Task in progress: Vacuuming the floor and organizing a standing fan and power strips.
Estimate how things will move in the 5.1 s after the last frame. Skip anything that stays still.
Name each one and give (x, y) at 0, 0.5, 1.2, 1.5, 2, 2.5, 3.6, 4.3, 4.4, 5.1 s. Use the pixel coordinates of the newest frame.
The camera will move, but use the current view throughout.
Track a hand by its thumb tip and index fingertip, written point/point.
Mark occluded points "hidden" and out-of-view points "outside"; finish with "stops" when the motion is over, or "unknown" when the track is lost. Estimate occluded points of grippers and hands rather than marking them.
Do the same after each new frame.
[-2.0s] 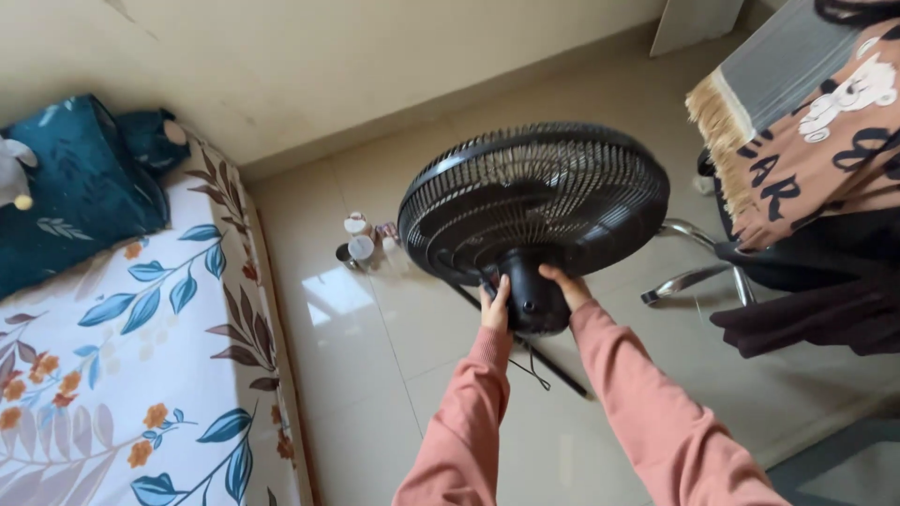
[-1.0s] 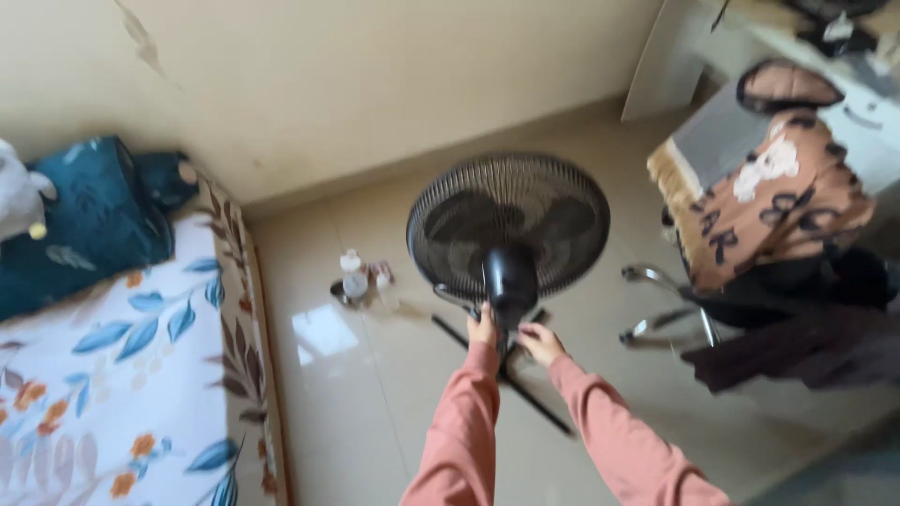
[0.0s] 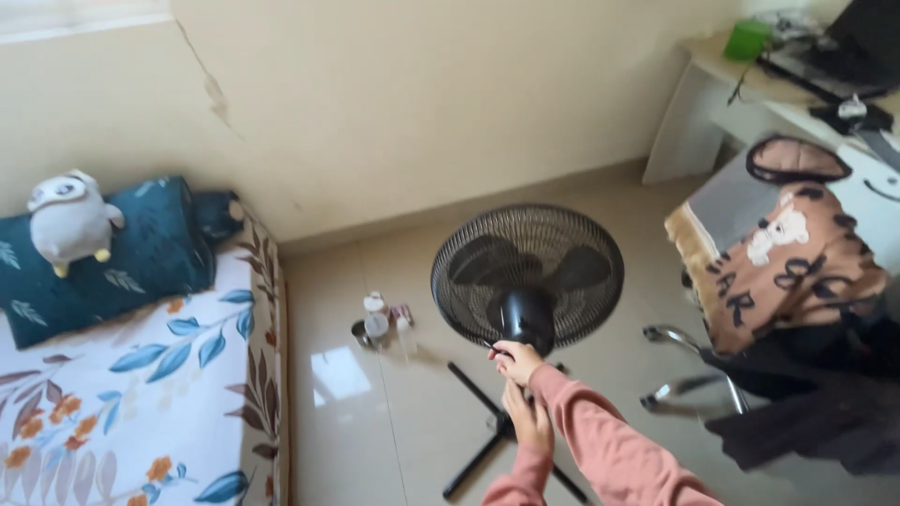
black standing fan: (527, 312) (560, 475) stops
left hand: (538, 386)/(510, 363) (549, 401)/(545, 383) (558, 484)/(557, 468) outside outside outside outside outside outside outside
right hand: (496, 351)/(489, 353) (577, 313)/(571, 315) (566, 400)/(562, 392) outside outside outside outside outside outside outside

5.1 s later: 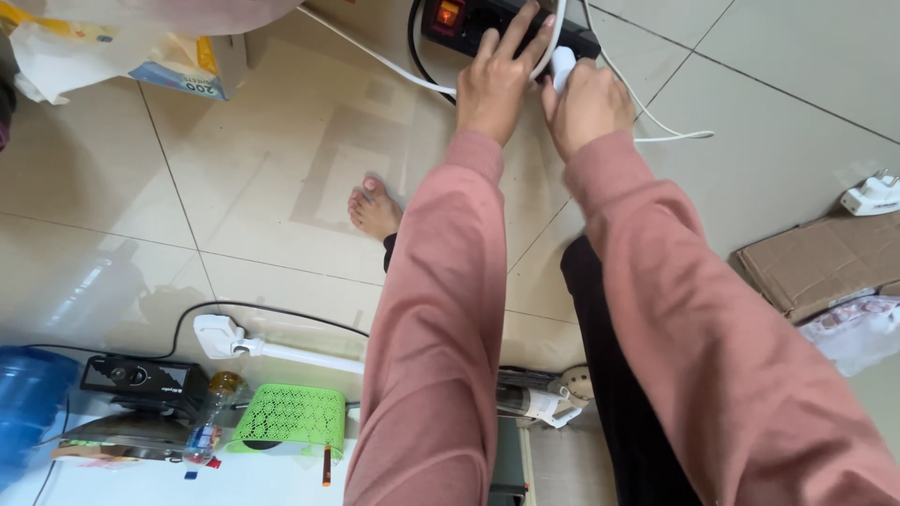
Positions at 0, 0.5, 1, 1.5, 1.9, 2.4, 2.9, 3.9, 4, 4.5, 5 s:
black power strip with cord: (506, 28) (509, 29) (509, 29) (509, 29) (509, 29) (509, 29) (509, 29) (591, 140) (614, 199) outside outside
white phone charger with cable: (562, 66) (644, 97) (725, 305) outside hidden hidden hidden hidden hidden hidden hidden
white rice cooker plug with cord: (562, 17) outside stops
left hand: (518, 74)/(551, 14) (501, 62)/(441, 68) (618, 156)/(621, 173) (601, 505)/(608, 499) outside outside (378, 309)/(384, 290) (438, 116)/(419, 80) (504, 190)/(471, 138) outside outside
right hand: (545, 80)/(576, 83) (633, 116)/(651, 114) (737, 327)/(699, 337) outside/(845, 151) unknown

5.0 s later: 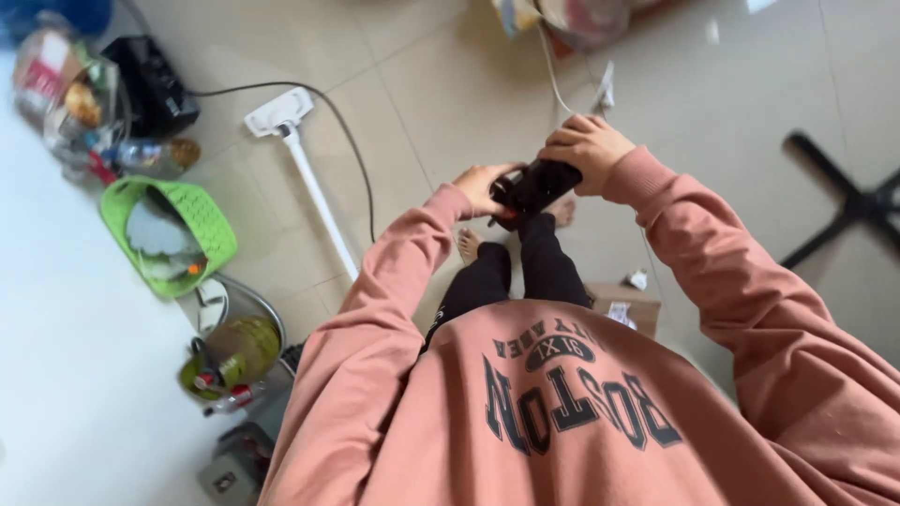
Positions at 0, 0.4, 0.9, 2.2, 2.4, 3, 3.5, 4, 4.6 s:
black power strip with cord: (537, 187) (458, 206) (363, 206) (478, 204) (471, 68) (509, 5) outside outside outside
left hand: (511, 215)/(528, 164) (471, 239)/(447, 195) (401, 222)/(397, 204) (452, 183)/(451, 179) (458, 183)/(461, 187) (472, 31)/(475, 9) outside outside outside
right hand: (579, 183)/(542, 156) (491, 194)/(441, 182) (404, 266)/(384, 197) (534, 236)/(471, 202) (478, 126)/(464, 93) (569, 43)/(515, 15) outside outside outside

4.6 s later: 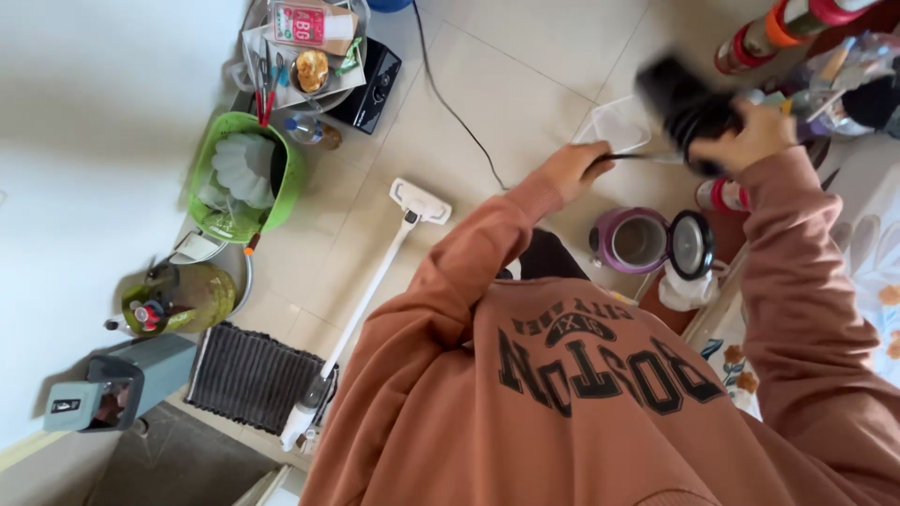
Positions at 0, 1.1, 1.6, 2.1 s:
black power strip with cord: (692, 112) outside outside outside
left hand: (615, 164)/(605, 163) outside outside outside
right hand: (692, 137)/(722, 100) outside outside outside

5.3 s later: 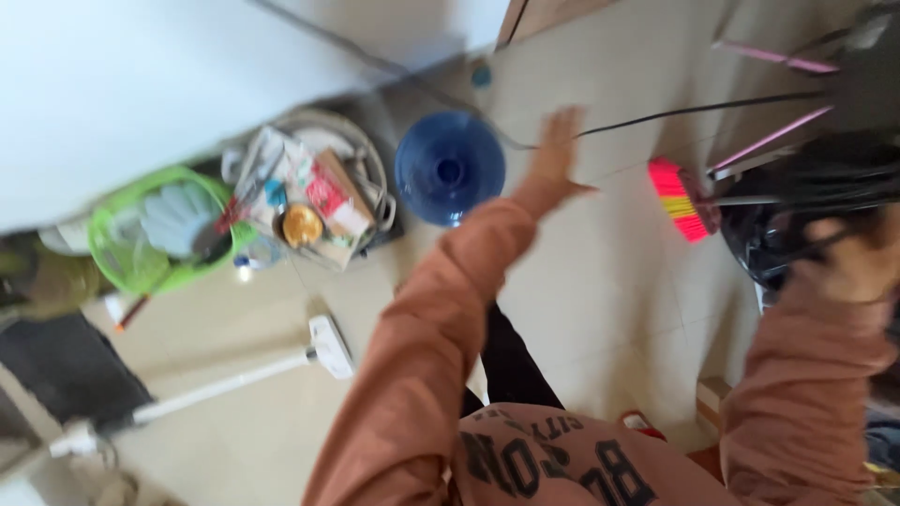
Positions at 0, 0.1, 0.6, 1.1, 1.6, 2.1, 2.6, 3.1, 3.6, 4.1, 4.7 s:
black power strip with cord: (844, 176) (806, 192) (782, 305) outside (667, 359) outside (665, 303) (740, 216) (765, 234) (503, 427) (383, 303)
left hand: (592, 189)/(568, 107) (663, 198)/(654, 109) (705, 274)/(696, 252) (749, 233)/(717, 229) (702, 342)/(666, 297) (556, 328)/(529, 314) (523, 210)/(519, 236) (527, 340)/(512, 317) (446, 281)/(452, 278) (377, 380)/(354, 348) (299, 408)/(283, 391)
right hand: (811, 245)/(839, 212) (783, 262)/(815, 226) (761, 320)/(812, 295) outside (729, 353)/(712, 293) (811, 277)/(823, 212) (727, 312)/(698, 259) (784, 248)/(796, 172) (680, 383)/(650, 322) (569, 419)/(524, 349) (445, 317)/(445, 262)

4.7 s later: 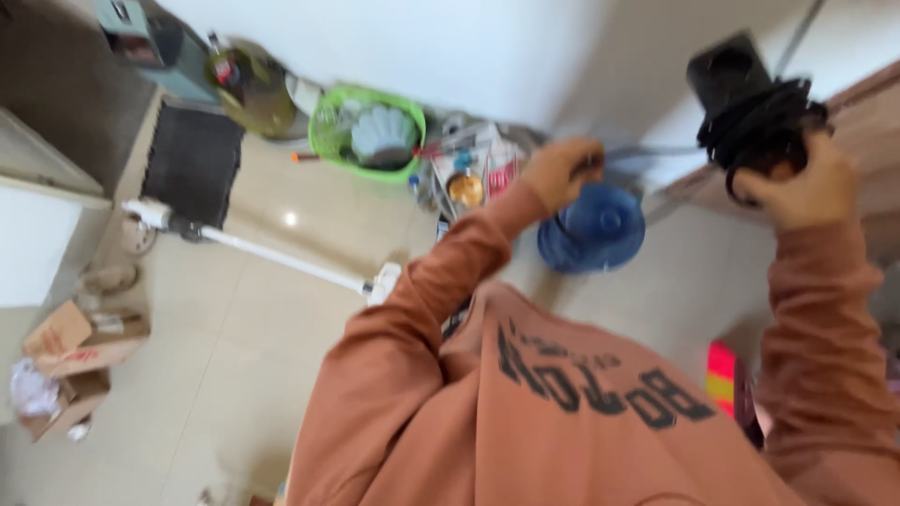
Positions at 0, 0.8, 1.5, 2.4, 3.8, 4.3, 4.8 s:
black power strip with cord: (755, 119) (670, 304) (575, 206) (529, 172) (556, 162) (566, 172) (557, 174)
left hand: (601, 175)/(594, 163) (675, 213)/(668, 192) (533, 191)/(579, 195) (504, 155)/(528, 162) (531, 163)/(529, 163) unknown
right hand: (740, 169)/(784, 130) (723, 339)/(690, 300) (576, 245)/(597, 214) (531, 196)/(543, 185) (562, 164)/(564, 161) (576, 175)/(574, 172) (571, 176)/(570, 175)

